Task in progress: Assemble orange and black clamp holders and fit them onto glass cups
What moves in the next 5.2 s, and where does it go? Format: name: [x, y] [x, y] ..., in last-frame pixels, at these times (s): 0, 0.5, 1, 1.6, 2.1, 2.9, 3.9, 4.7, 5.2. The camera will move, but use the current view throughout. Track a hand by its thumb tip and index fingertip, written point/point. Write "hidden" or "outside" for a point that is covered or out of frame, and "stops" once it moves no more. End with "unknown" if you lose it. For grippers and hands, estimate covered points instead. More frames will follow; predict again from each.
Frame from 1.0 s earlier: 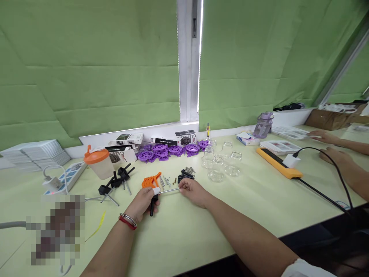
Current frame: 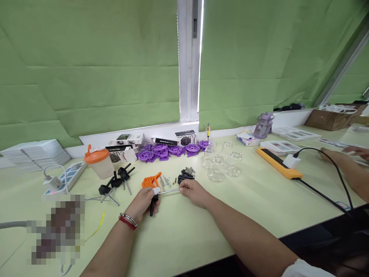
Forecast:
black clamp holder with metal rod: [157, 196] [157, 196] [157, 196] [157, 196] [157, 196] [157, 197] [152, 189] [158, 167] [174, 162]
left hand: [160, 189]/[157, 194] [160, 189]/[157, 194] [160, 189]/[157, 195] [160, 189]/[157, 194] [160, 189]/[157, 195] [161, 188]/[157, 194] [153, 179]/[155, 186] [139, 177]/[136, 176] [133, 189]/[135, 188]
right hand: [180, 191]/[181, 192] [180, 190]/[181, 191] [180, 190]/[181, 191] [180, 190]/[181, 192] [180, 190]/[181, 192] [181, 190]/[181, 192] [176, 194]/[180, 197] [165, 177]/[168, 178] [180, 166]/[181, 166]

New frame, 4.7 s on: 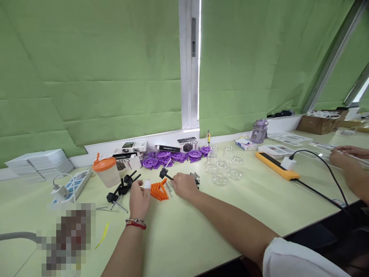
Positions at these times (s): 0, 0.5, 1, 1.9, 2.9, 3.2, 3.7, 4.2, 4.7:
black clamp holder with metal rod: [164, 172] [179, 168] [179, 166] [176, 165] stops
black clamp holder with metal rod: [130, 186] [135, 184] [139, 181] [163, 208] [160, 200] [160, 205] [161, 203] [166, 205] [168, 204]
left hand: [148, 182]/[144, 182] [140, 196]/[142, 194] [137, 186]/[137, 184] [160, 188]/[157, 183] [167, 195]/[167, 198] [167, 203]/[166, 205] [167, 204]/[162, 205] [173, 206]/[169, 207] [174, 206]/[171, 207]
right hand: [173, 182]/[175, 183] [185, 171]/[185, 171] [184, 172]/[186, 171] [167, 206]/[166, 208] [179, 189]/[178, 188] [179, 188]/[179, 191] [180, 186]/[179, 189] [191, 195]/[191, 193] [189, 198]/[189, 195]

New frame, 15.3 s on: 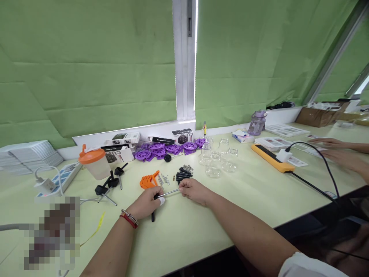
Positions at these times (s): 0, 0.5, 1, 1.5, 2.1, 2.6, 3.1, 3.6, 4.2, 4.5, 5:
black clamp holder with metal rod: [159, 197] [159, 196] [159, 197] [158, 197] [153, 185] [150, 179] [177, 155] [174, 158] [173, 158] stops
black clamp holder with metal rod: [119, 173] [119, 173] [119, 173] [119, 173] [119, 173] [119, 173] [119, 173] [125, 174] [124, 170] [137, 172] [153, 212]
left hand: [164, 199]/[161, 200] [164, 199]/[161, 200] [164, 198]/[161, 200] [163, 199]/[160, 200] [158, 185]/[156, 187] [146, 177]/[147, 172] [133, 187]/[129, 187] [130, 189]/[130, 189] [118, 177]/[118, 173] [120, 177]/[118, 173] [153, 182]/[151, 178]
right hand: [179, 191]/[180, 191] [179, 190]/[180, 192] [180, 191]/[180, 192] [179, 190]/[180, 192] [165, 203]/[169, 203] [158, 187]/[162, 189] [181, 160]/[182, 161] [179, 162]/[181, 163] [178, 161]/[180, 163] [171, 159]/[172, 158] [150, 215]/[150, 217]

